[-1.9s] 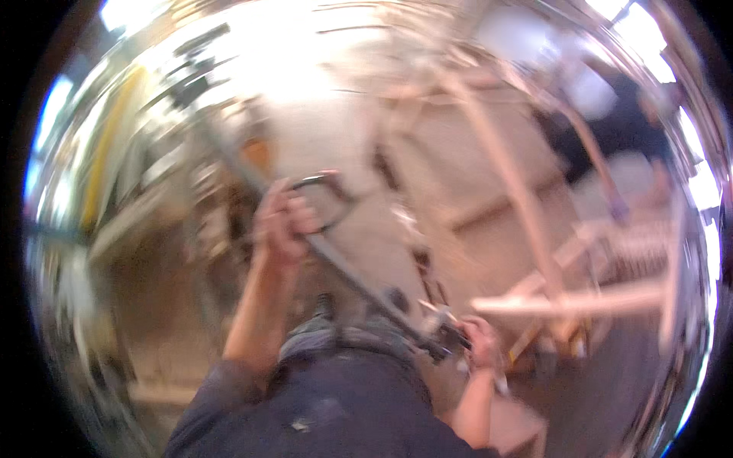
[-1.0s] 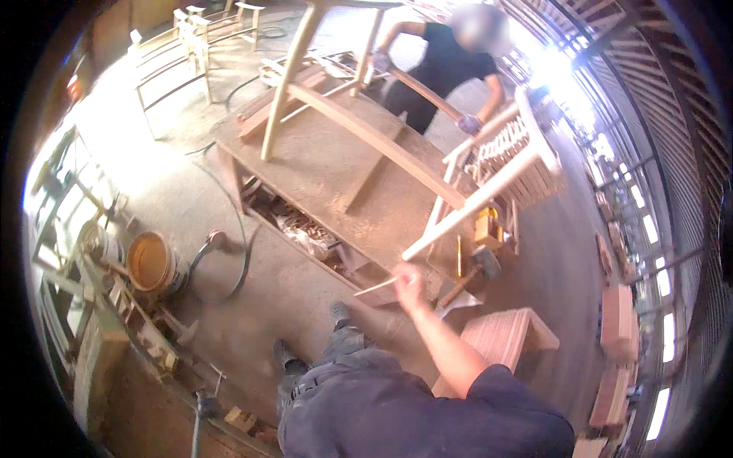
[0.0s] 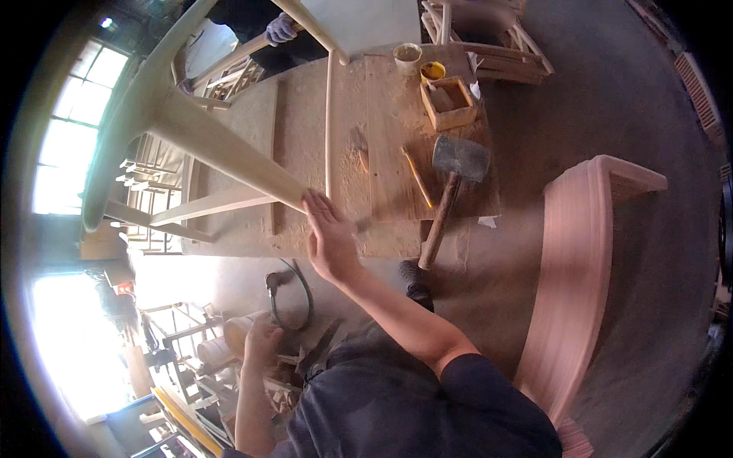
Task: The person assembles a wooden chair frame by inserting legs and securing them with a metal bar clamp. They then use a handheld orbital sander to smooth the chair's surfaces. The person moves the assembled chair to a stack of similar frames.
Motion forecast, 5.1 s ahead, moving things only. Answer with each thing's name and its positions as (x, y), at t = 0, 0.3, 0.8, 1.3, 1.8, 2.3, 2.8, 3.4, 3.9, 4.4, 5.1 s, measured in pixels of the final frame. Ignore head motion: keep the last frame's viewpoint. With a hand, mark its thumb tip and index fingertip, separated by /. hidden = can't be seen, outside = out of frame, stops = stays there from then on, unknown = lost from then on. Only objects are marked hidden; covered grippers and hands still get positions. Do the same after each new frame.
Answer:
assembled wooden chair frame: (235, 143) (215, 156) (182, 167) (150, 184) (132, 192) (140, 199) (162, 214) (128, 211) (104, 248) (104, 244) (113, 252)
left hand: (278, 331)/(267, 316) (287, 342)/(274, 328) (210, 276)/(212, 274) (109, 195)/(112, 191) (111, 223)/(111, 217) (126, 310)/(129, 303) (161, 321)/(163, 313) (143, 317)/(144, 305) (136, 328)/(137, 317) (132, 329)/(132, 325) (123, 336)/(124, 336)
right hand: (316, 230)/(312, 194) (318, 225)/(309, 193) (284, 195)/(308, 157) (334, 165)/(368, 161) (347, 203)/(370, 197) (291, 137)/(334, 120) (348, 169)/(358, 178) (245, 159)/(254, 168) (158, 127)/(169, 123) (120, 134)/(126, 130) (131, 185)/(133, 184)

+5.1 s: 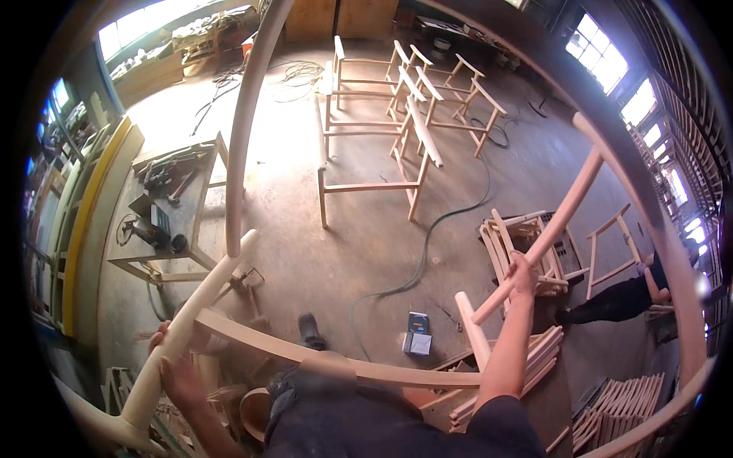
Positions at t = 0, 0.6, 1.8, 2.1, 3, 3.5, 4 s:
assembled wooden chair frame: (389, 235) (309, 136) (261, 73) (247, 46) (263, 98) (262, 79) (266, 76)
left hand: (161, 360)/(157, 334) (80, 228)/(92, 205) unknown
right hand: (516, 254)/(514, 256) (436, 205)/(437, 217) (309, 34)/(312, 38) (302, 70)/(305, 72) (308, 134)/(314, 133) (262, 126)/(266, 128) (284, 123)/(288, 128)

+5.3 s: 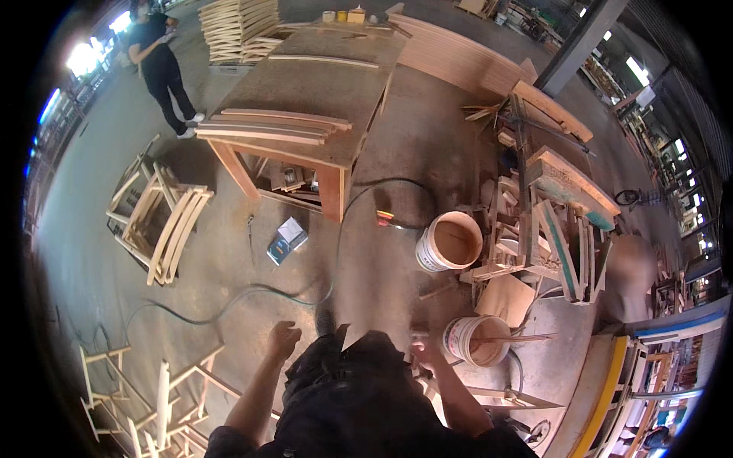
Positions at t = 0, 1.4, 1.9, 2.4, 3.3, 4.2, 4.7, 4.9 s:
red and yellow orbital sander: (385, 218) (381, 211) (347, 220) (280, 238) (162, 126) (203, 86) (215, 77) (240, 81)
left hand: (298, 331)/(292, 325) (340, 178)/(343, 172) (371, 189)/(370, 173) (227, 290)/(223, 289) (168, 148)/(178, 150) (203, 99)/(203, 105) (229, 73)/(229, 77) (231, 69)/(232, 73)
right hand: (408, 346)/(410, 344) (388, 244)/(392, 242) (390, 245)/(393, 246) (322, 252)/(336, 256) (171, 152)/(174, 131) (201, 106)/(215, 102) (211, 91)/(223, 90) (239, 91)/(248, 90)

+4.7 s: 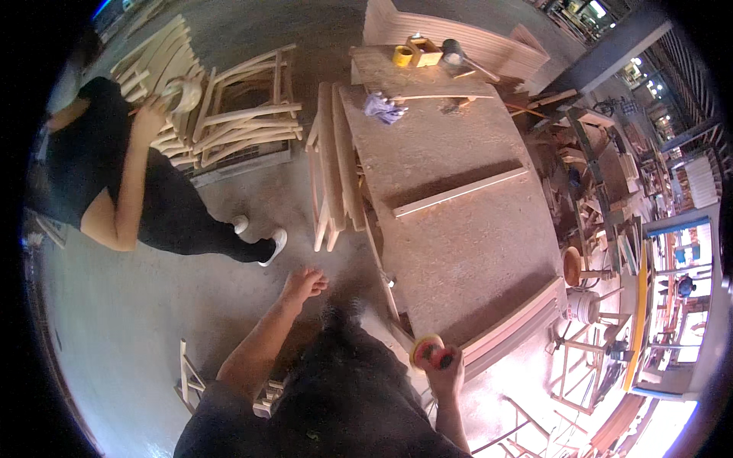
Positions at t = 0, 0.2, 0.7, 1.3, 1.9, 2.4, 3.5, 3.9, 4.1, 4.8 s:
red and yellow orbital sander: (432, 355) (439, 313) (444, 302) (441, 294) stops
wooden chair side frame with armrest: (321, 172) (321, 172) (321, 172) (317, 182) (310, 168) (393, 53) (498, 60) (547, 174) (532, 201) (466, 213)
left hand: (319, 271)/(322, 275) (311, 259)/(312, 261) (326, 209)/(321, 213) (325, 168)/(328, 171) (322, 113)/(322, 111) (611, 43)/(586, 5) (476, 300)/(487, 279) (448, 310)/(466, 300) (458, 307)/(474, 288) (449, 261)/(456, 252)
right hand: (423, 362)/(447, 350) (433, 317)/(454, 310) (432, 306)/(465, 302) (398, 232)/(405, 226) (345, 251)/(369, 228) (400, 198)/(417, 189) (457, 342)/(472, 343) (472, 361)/(484, 350) (472, 365)/(481, 353) (462, 323)/(459, 325)

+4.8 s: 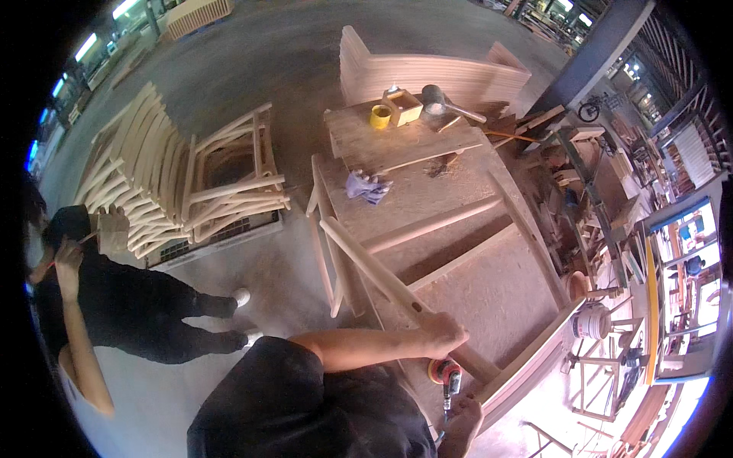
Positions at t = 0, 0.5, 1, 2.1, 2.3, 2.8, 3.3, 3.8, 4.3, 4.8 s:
red and yellow orbital sander: (444, 371) (444, 371) (441, 376) (422, 394) (415, 389) (430, 365) (438, 360) (409, 375) (410, 421) (452, 425)
wooden chair side frame with armrest: (464, 281) (466, 267) (488, 281) (460, 295) (458, 295) (458, 294) (456, 295) (454, 294) (530, 303) (646, 315)
left hand: (447, 350)/(453, 341) (455, 338)/(461, 333) (446, 337)/(456, 330) (407, 343)/(420, 333) (402, 342)/(416, 330) (403, 341)/(415, 330) (398, 338)/(413, 327) (400, 337)/(414, 323) (516, 325)/(522, 314) (590, 327)/(601, 300)
right hand: (464, 401)/(461, 402) (463, 381)/(474, 375) (429, 382)/(446, 381) (408, 398)/(436, 402) (403, 393)/(429, 395) (417, 365)/(438, 371) (423, 358)/(441, 365) (397, 375)/(416, 383) (395, 419)/(419, 428) (440, 428)/(466, 433)

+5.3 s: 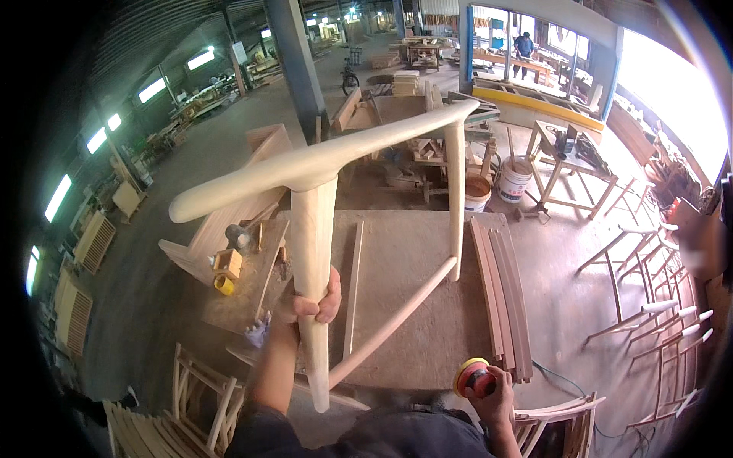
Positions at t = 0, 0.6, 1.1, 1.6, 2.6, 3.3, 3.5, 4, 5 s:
red and yellow orbital sander: (475, 379) (434, 366) (386, 348) (309, 265) (275, 247) (295, 241) (295, 232) (277, 244) (278, 229)
wooden chair side frame with armrest: (378, 235) (359, 225) (344, 252) (336, 253) (338, 245) (335, 250) (330, 257) (348, 252) (342, 255)
left hand: (315, 313)/(333, 288) (281, 222)/(271, 219) (270, 264)/(253, 263) (217, 202)/(221, 202) (234, 189)/(233, 199) (254, 207)/(242, 202) (249, 198)/(237, 207) (263, 184)/(263, 181) (234, 187)/(226, 178)
right hand: (471, 393)/(491, 371) (434, 378)/(448, 355) (386, 359)/(399, 335) (317, 261)/(321, 237) (265, 266)/(276, 251) (289, 234)/(297, 221) (288, 218)/(288, 212) (268, 254)/(283, 243) (279, 211)/(282, 211)

